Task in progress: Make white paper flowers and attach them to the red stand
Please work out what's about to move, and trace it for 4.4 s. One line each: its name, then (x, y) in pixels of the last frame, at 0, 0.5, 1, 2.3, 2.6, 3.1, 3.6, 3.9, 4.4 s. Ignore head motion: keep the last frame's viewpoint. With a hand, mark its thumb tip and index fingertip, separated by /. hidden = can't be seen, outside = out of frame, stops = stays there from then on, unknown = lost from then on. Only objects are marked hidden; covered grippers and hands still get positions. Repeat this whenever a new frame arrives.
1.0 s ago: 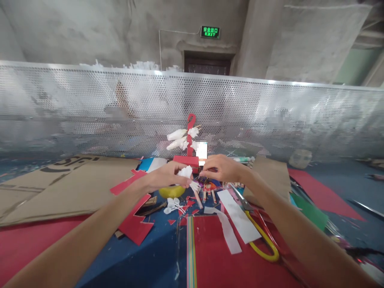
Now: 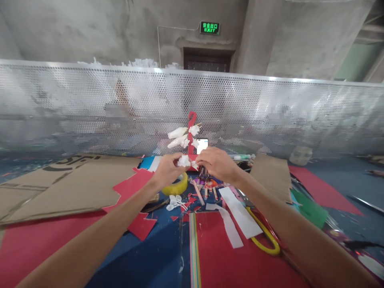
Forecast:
white paper flower: (185, 162) (189, 163) (182, 160) (192, 150) (190, 156) (190, 156) (194, 154) stops
left hand: (189, 167)/(189, 165) (197, 169)/(195, 168) (190, 166)/(186, 164) (196, 165)/(190, 177) (187, 169)/(186, 178) (190, 170)/(188, 180) (182, 168)/(188, 166) (180, 167)/(188, 165) (186, 166)/(187, 173)
right hand: (199, 162)/(196, 167) (204, 154)/(203, 153) (191, 162)/(193, 163) (198, 154)/(200, 155) (196, 161)/(195, 162) (194, 162)/(196, 166) (200, 160)/(200, 163) (201, 162)/(201, 164) (194, 164)/(197, 166)

